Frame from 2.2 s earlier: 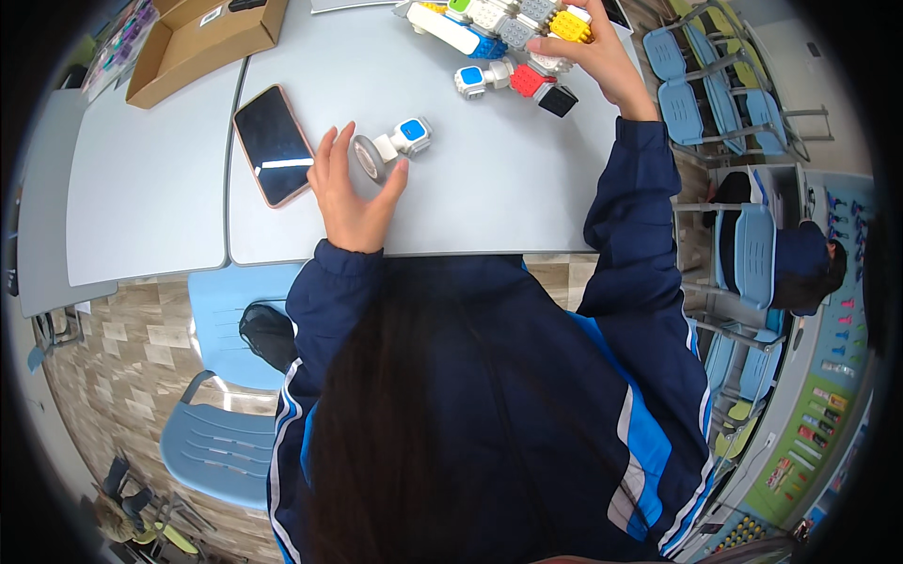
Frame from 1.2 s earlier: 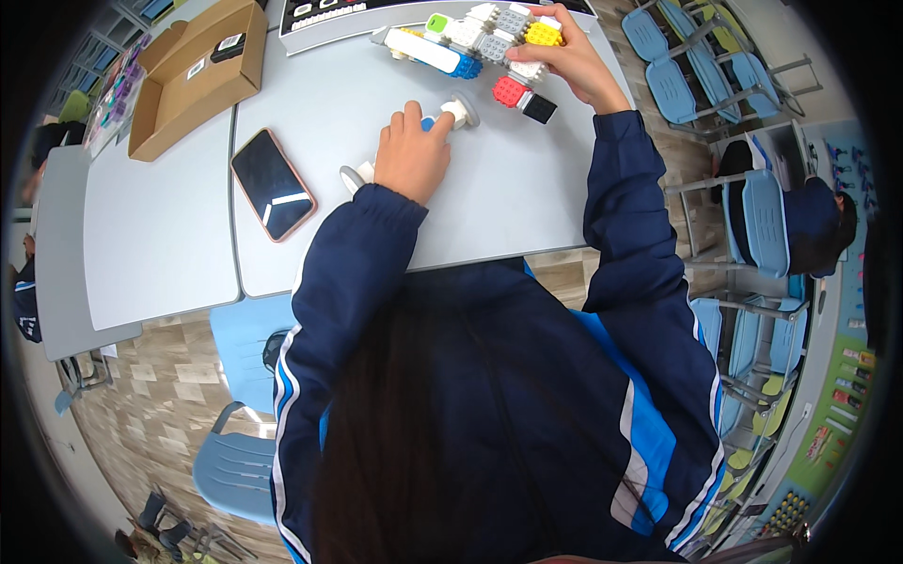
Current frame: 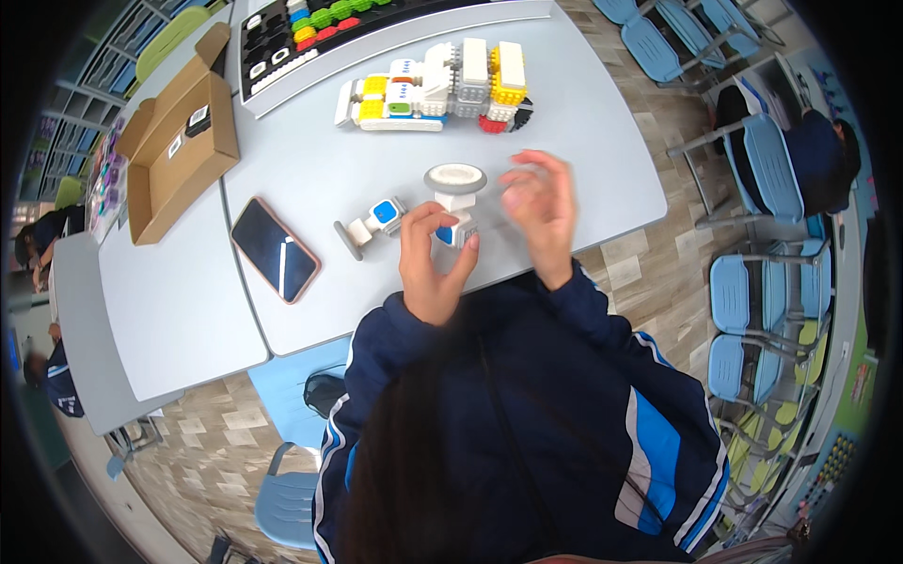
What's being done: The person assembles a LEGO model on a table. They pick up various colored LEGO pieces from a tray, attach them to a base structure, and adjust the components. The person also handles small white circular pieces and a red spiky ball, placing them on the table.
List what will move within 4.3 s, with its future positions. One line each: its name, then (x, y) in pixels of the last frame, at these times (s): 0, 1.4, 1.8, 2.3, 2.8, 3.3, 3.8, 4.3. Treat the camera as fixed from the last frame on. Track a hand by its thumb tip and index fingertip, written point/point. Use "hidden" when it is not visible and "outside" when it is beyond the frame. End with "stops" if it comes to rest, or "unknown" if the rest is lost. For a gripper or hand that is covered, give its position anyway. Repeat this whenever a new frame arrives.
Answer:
white and blue motor block: (453, 223) (457, 251) (458, 236) (431, 227) (433, 233) (434, 230) (430, 226) (438, 234)
white wheel with gray tire: (456, 178) (493, 254) (490, 241) (458, 221) (463, 231) (475, 216) stops
left hand: (468, 241)/(452, 215) (413, 214)/(437, 208) (431, 210)/(453, 220) (400, 206)/(431, 209) (410, 218)/(424, 211) (429, 242)/(415, 205) (421, 239)/(414, 202) (417, 230)/(428, 221)
right hand: (504, 193)/(518, 152) (490, 195)/(484, 183) (504, 169)/(476, 177) (453, 263)/(456, 191) (456, 268)/(465, 205) (464, 254)/(472, 196) (464, 253)/(471, 173) (471, 240)/(464, 191)

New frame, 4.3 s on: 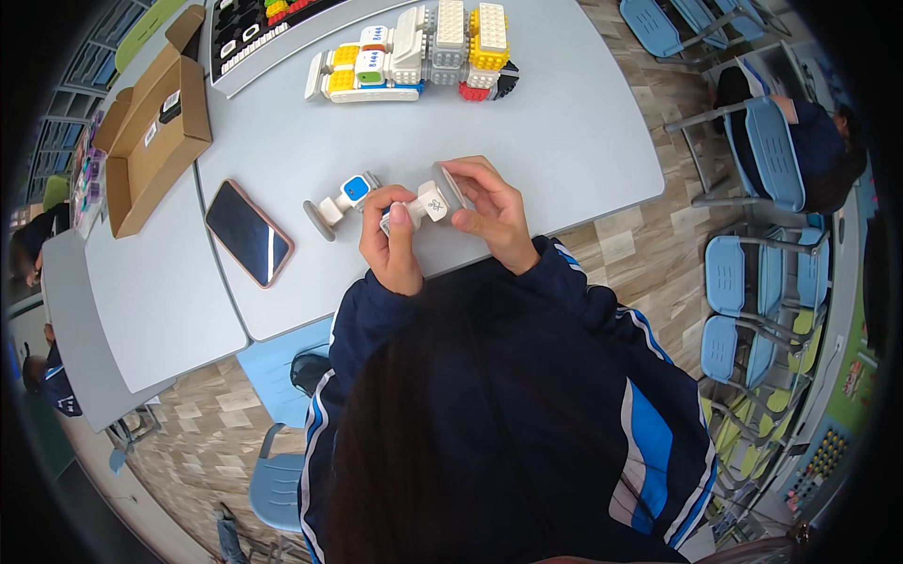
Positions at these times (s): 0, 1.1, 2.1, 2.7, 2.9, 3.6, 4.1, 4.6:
right hand: (449, 218)/(443, 164) (447, 231)/(442, 153) (448, 227)/(441, 163) (446, 232)/(439, 155) (447, 229)/(441, 155) (448, 228)/(441, 162) (448, 232)/(438, 164) (460, 193)/(446, 174)

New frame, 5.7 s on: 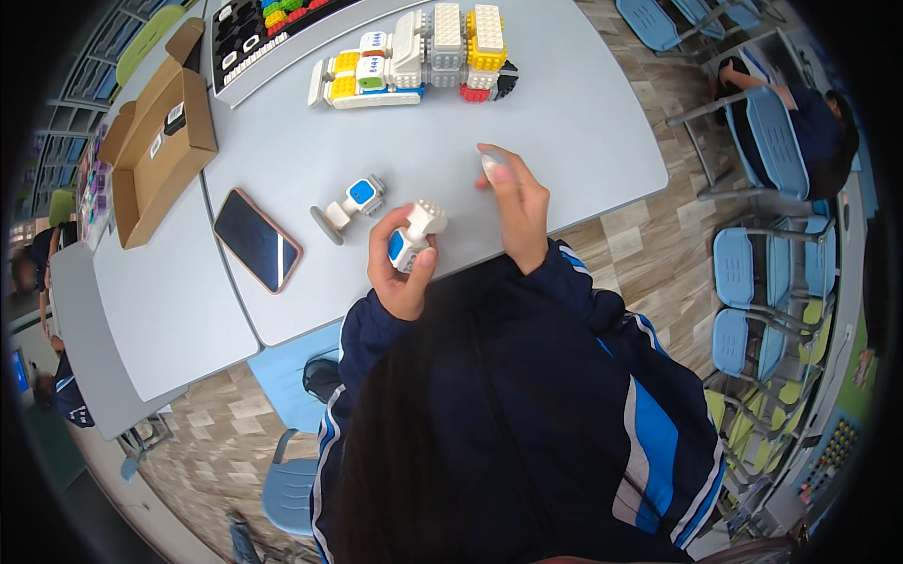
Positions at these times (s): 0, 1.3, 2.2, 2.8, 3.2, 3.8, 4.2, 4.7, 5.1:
white and blue motor block: (413, 238) (422, 213) (422, 209) (433, 205) stops
white wheel with gray tire: (491, 168) (462, 160) stops
left hand: (431, 250)/(410, 207) (440, 228)/(406, 206) (447, 227)/(409, 205) (421, 230)/(418, 214) (423, 232)/(414, 206) (437, 235)/(425, 207) (425, 243)/(433, 206) (430, 246)/(435, 206) (437, 240)/(432, 204)
right hand: (490, 168)/(481, 153) (457, 200)/(428, 185) (454, 202)/(423, 180) (480, 200)/(432, 192) (472, 205)/(444, 197) (448, 234)/(447, 209) (447, 240)/(453, 214) (457, 233)/(448, 214) (453, 234)/(450, 209)

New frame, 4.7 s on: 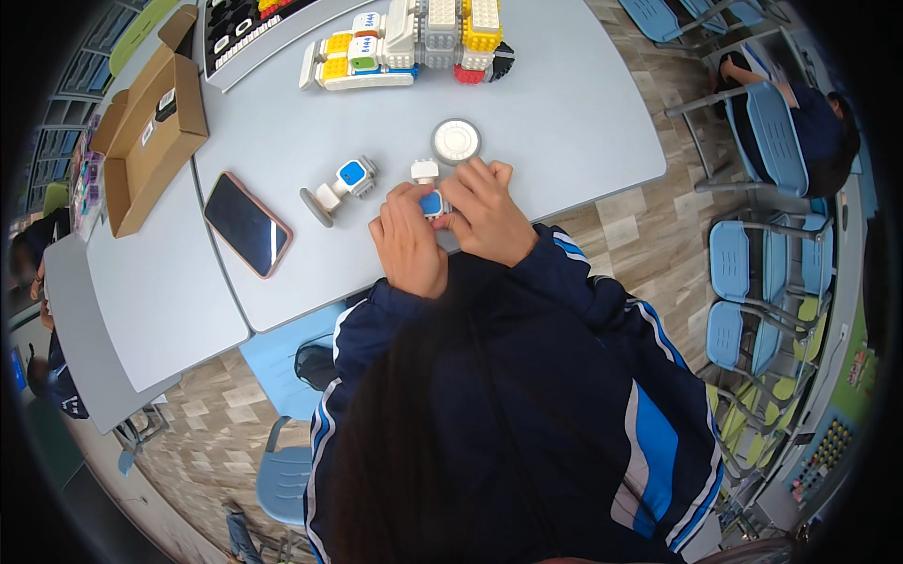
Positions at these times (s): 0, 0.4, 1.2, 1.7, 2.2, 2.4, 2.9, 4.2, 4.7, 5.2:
white and blue motor block: (429, 195) (427, 193) (429, 207) (430, 206) (426, 204) (426, 202) (423, 201) (402, 144) stops
white and blue motor block: (347, 179) (347, 179) (347, 179) (347, 179) (347, 179) (347, 179) (347, 179) (434, 232) (457, 243) (459, 246)
white wheel with gray tire: (316, 206) (316, 206) (316, 206) (316, 206) (316, 206) (316, 206) (316, 206) (401, 266) (426, 279) (430, 285)
small gray connector plate: hidden hidden (447, 215) (450, 214) (451, 206) (465, 189) hidden hidden (470, 182) (470, 182)
left hand: (423, 229)/(428, 188) (430, 223)/(425, 186) (433, 229)/(431, 200) (441, 228)/(433, 200) (438, 226)/(429, 198) (443, 225)/(424, 192) (419, 215)/(399, 185) (415, 261)/(380, 238) (450, 280)/(428, 245) (451, 286)/(431, 250)
right hand: (450, 217)/(442, 197) (447, 217)/(443, 192) (454, 227)/(455, 205) (455, 227)/(446, 204) (470, 211)/(451, 200) (473, 197)/(452, 179) (444, 209)/(433, 175) (432, 234)/(433, 209) (444, 231)/(452, 234) (450, 233)/(456, 237)

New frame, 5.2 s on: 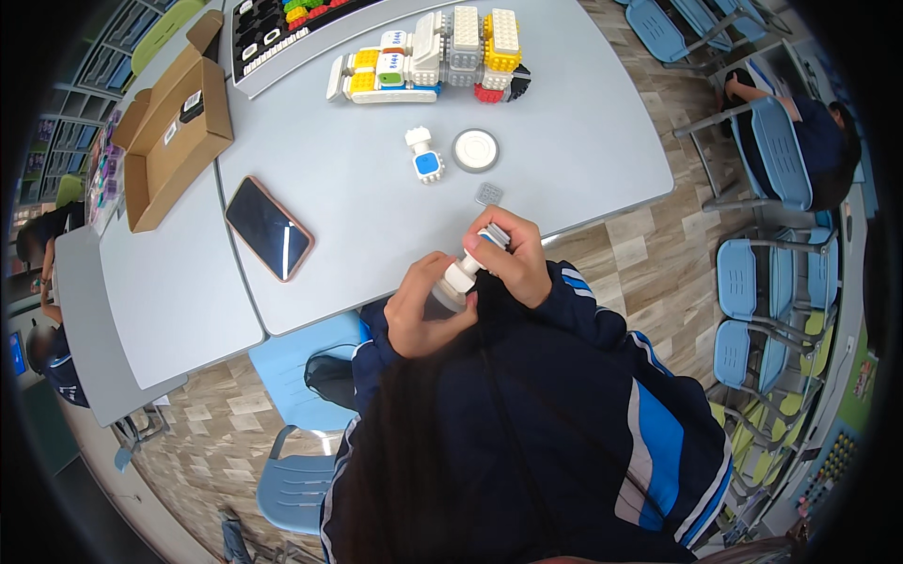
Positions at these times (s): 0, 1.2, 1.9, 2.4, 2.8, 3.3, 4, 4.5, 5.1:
white and blue motor block: (478, 254) (603, 188) (465, 216) (442, 222) (449, 221) (454, 220) (413, 216) (412, 212) (442, 218)
white wheel with gray tire: (447, 293) (526, 152) (534, 145) stops
small gray connector plate: hidden hidden hidden hidden hidden hidden (532, 171) (518, 172) (502, 173)
left hand: (467, 294)/(450, 258) (533, 187)/(530, 125) (459, 221)/(447, 194) (411, 213)/(428, 212) (419, 216)/(434, 213) (424, 217)/(438, 214) (376, 214)/(401, 207) (375, 215)/(397, 204) (406, 217)/(420, 207)
right hand: (469, 242)/(474, 246) (616, 179)/(602, 178) (490, 205)/(471, 199) (464, 206)/(461, 206) (477, 199)/(472, 208) (489, 194)/(475, 205) (511, 164)/(519, 165) (496, 174)/(514, 154) (440, 241)/(450, 216)

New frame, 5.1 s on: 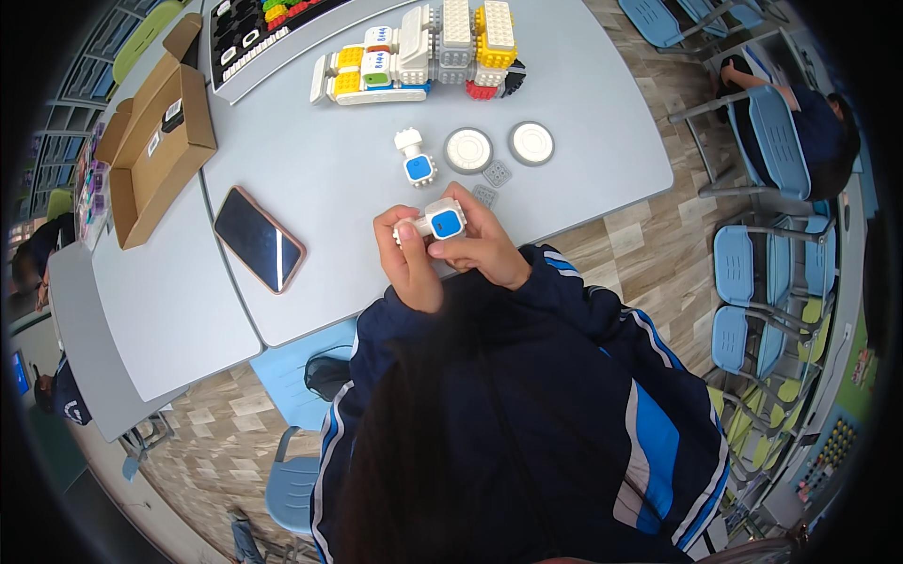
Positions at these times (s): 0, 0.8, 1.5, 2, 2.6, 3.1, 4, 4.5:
left hand: (398, 225)/(413, 213) (411, 227)/(414, 213) (438, 224)/(431, 218) (436, 223)/(429, 221) (431, 218)/(430, 220) (436, 219)/(431, 221) (425, 220)/(422, 222) (427, 208)/(426, 217)

